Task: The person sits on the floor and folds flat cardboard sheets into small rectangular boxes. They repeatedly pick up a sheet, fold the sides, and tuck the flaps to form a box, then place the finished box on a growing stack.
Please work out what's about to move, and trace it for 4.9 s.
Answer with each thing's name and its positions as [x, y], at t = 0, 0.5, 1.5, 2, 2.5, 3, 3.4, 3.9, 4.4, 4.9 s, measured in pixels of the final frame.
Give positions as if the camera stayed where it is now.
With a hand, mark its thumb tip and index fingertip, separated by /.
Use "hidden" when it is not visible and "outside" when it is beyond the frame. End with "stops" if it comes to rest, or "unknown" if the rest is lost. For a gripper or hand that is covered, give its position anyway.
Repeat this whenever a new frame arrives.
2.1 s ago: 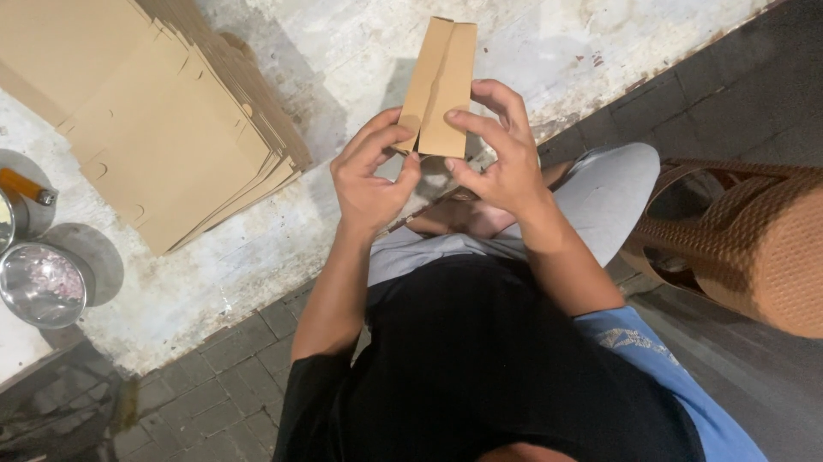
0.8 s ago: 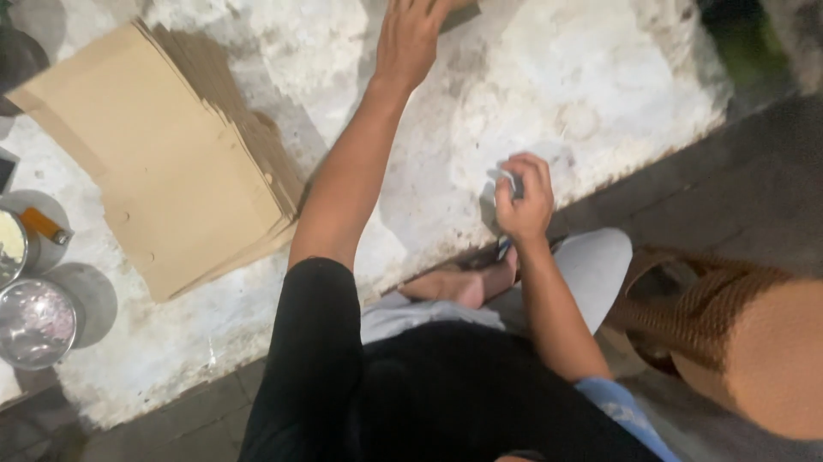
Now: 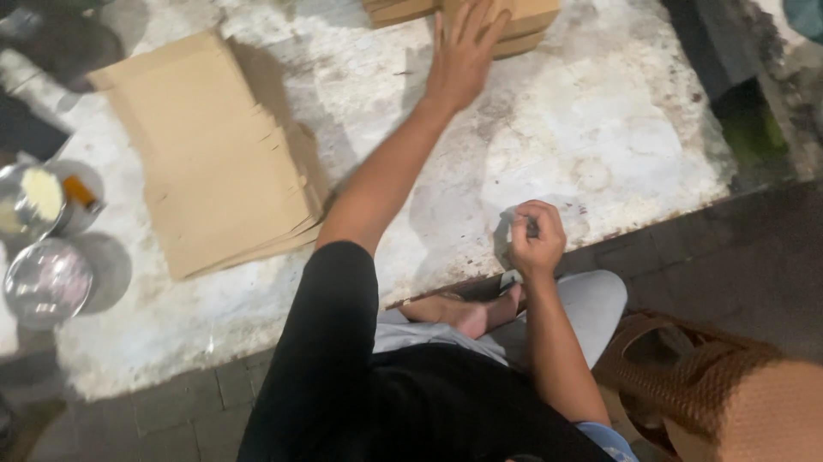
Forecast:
brown cardboard box blank: [202, 151] [202, 151] [223, 180] [218, 182] [318, 192] [474, 198] [485, 192] [480, 184] stops
left hand: [474, 59]/[503, 16] [336, 230]/[316, 203] [293, 227]/[292, 217] [287, 221]/[284, 225] [381, 252]/[397, 243] [492, 275]/[490, 276] [495, 246]/[493, 255] [510, 232]/[515, 238] [510, 231]/[518, 227] [514, 231]/[521, 217]
right hand: [524, 216]/[517, 213] [512, 219]/[509, 219] [514, 221]/[509, 218] [510, 217]/[512, 220] [517, 214]/[511, 211] [521, 231]/[520, 218] [529, 237]/[537, 218] [525, 234]/[545, 210] [517, 232]/[537, 206] [519, 232]/[527, 237]

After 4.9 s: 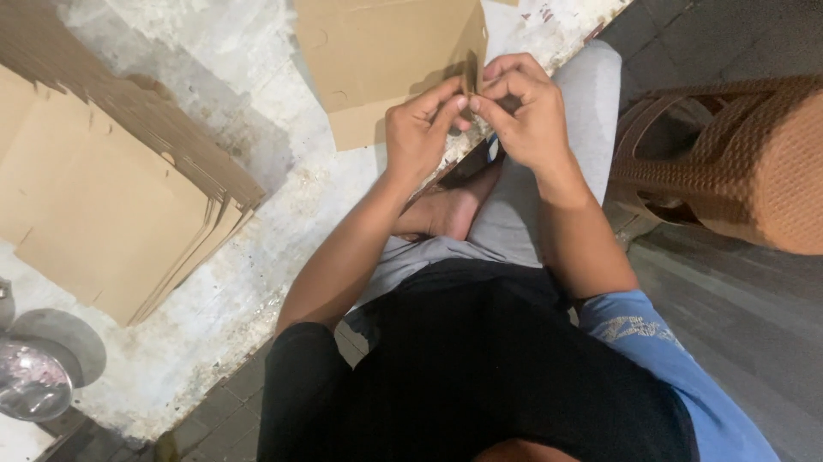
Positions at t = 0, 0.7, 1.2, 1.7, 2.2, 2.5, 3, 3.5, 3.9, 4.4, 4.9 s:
brown cardboard box blank: [390, 58] [384, 53] [381, 56] [455, 28] [445, 20] [441, 18] [470, 20] [475, 24] [464, 22] [455, 22] [449, 22]
left hand: [465, 99]/[466, 76] [455, 96]/[459, 100] [461, 86]/[466, 84] [386, 76]/[389, 77] [399, 77]/[402, 82] [410, 83]/[412, 95] [426, 94]/[422, 98] [420, 86]/[419, 92] [433, 93]/[432, 93] [440, 100]/[426, 97] [447, 96]/[427, 98]
right hand: [471, 97]/[483, 100] [467, 97]/[477, 89] [471, 91]/[483, 101] [553, 21]/[558, 27] [449, 95]/[454, 99] [467, 83]/[472, 96] [452, 86]/[455, 89] [439, 90]/[439, 75] [436, 90]/[439, 78] [458, 85]/[450, 87] [437, 94]/[448, 87]

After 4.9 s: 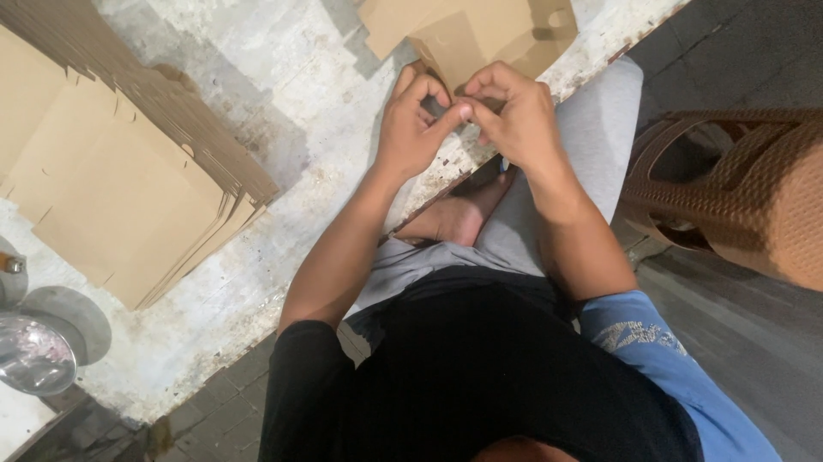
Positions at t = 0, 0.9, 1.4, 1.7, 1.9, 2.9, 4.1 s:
brown cardboard box blank: [476, 33] [427, 88] [421, 104] [405, 65] [405, 92] [392, 91] [438, 54]
left hand: [468, 106]/[447, 107] [430, 100]/[416, 84] [444, 44]/[453, 52] [454, 83]/[459, 71] [463, 96]/[462, 86] [456, 109]/[444, 107] [430, 108]/[354, 57]
right hand: [458, 103]/[469, 98] [473, 110]/[497, 69] [483, 108]/[491, 104] [495, 89]/[489, 97] [490, 90]/[479, 96] [470, 106]/[478, 74] [543, 69]/[563, 25]

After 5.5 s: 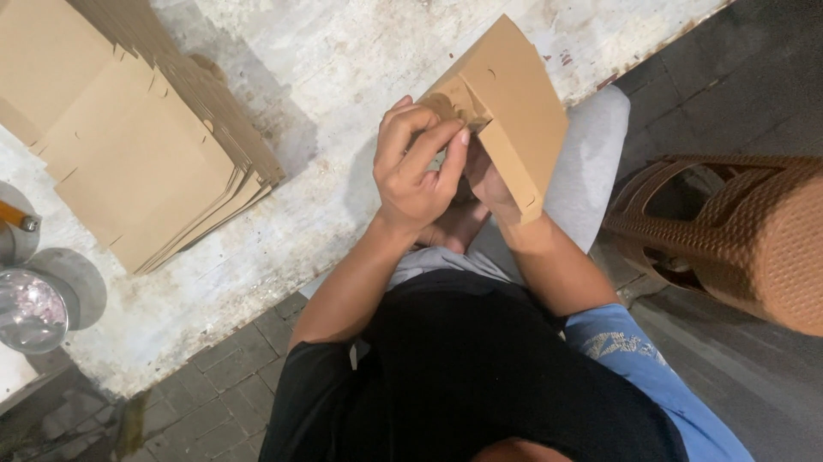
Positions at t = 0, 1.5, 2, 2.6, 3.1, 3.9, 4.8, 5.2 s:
brown cardboard box blank: [495, 113] [487, 129] [419, 105] [447, 110] [432, 95] [390, 117] stops
left hand: [464, 126]/[461, 126] [438, 128]/[438, 108] [375, 101]/[348, 69] [396, 103]/[390, 72] [432, 112]/[404, 112] [456, 136]/[454, 136] [454, 133]/[456, 135] [458, 145]/[464, 130]
right hand: [467, 116]/[468, 111] [490, 113]/[496, 118] [498, 99]/[485, 60] [492, 94]/[523, 77] [505, 100]/[519, 97] [472, 132]/[474, 132] [465, 140]/[467, 134] [466, 136]/[475, 114]

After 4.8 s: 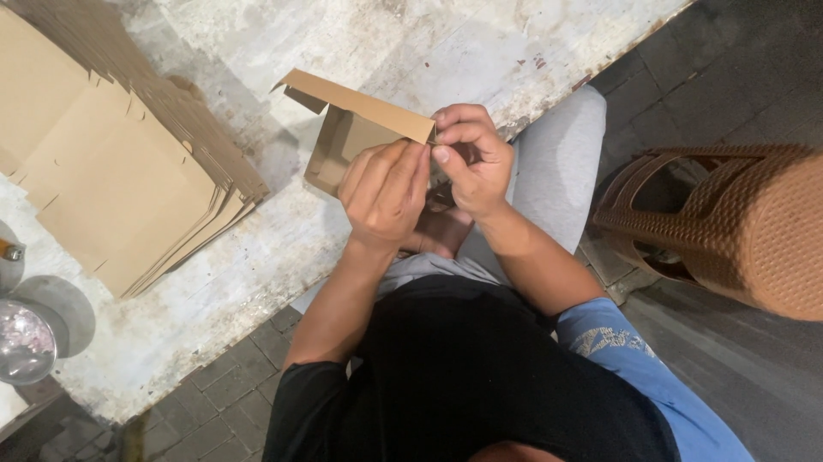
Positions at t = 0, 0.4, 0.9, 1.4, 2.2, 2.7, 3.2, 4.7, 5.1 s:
brown cardboard box blank: [360, 126] [360, 129] [400, 131] [439, 119] [471, 100] [479, 96] [475, 97] stops
left hand: [423, 141]/[425, 142] [428, 151]/[433, 136] [359, 128]/[332, 117] [388, 121]/[385, 125] [433, 145]/[433, 136] [435, 147]/[435, 142] [438, 144]/[438, 141] [433, 145]/[430, 136] [439, 159]/[439, 146]
right hand: [437, 146]/[439, 140] [438, 142]/[446, 119] [478, 117]/[484, 96] [448, 141]/[460, 118] [456, 132]/[456, 132] [445, 143]/[449, 125] [439, 144]/[444, 130] [431, 142]/[434, 130] [432, 146]/[435, 129]

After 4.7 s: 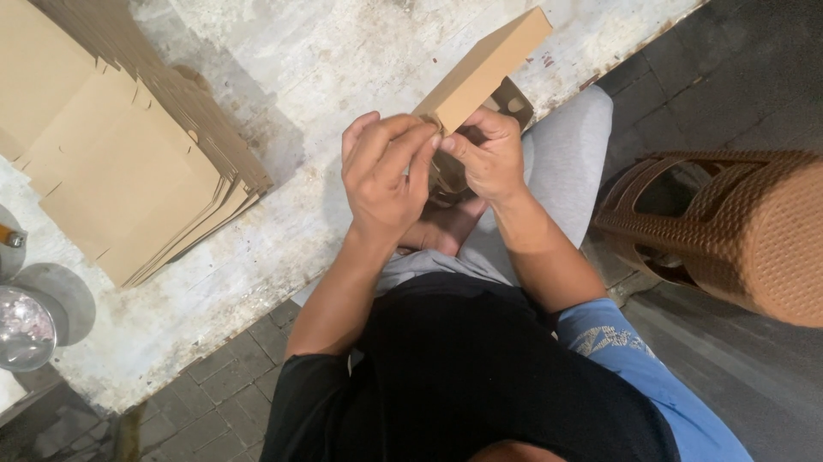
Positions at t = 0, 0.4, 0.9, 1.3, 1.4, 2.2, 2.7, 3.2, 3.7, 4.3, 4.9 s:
brown cardboard box blank: [482, 92] [484, 97] [485, 95] [433, 96] [413, 90] [417, 84] [410, 76] outside outside hidden hidden
left hand: [441, 139]/[439, 130] [446, 153]/[447, 139] [451, 150]/[446, 122] [375, 115]/[371, 105] [343, 106]/[333, 90] [387, 151]/[383, 134] [433, 155]/[394, 141] [400, 18]/outside outside [208, 224]/[180, 203] [222, 198]/[189, 160]
right hand: [439, 137]/[442, 124] [439, 141]/[442, 124] [451, 139]/[440, 133] [485, 106]/[486, 101] [509, 92]/[517, 79] [428, 161]/[434, 117] [444, 163]/[427, 121] [531, 78]/[541, 67] [460, 85]/[466, 75] [422, 145]/[423, 137] [420, 164]/[420, 153]

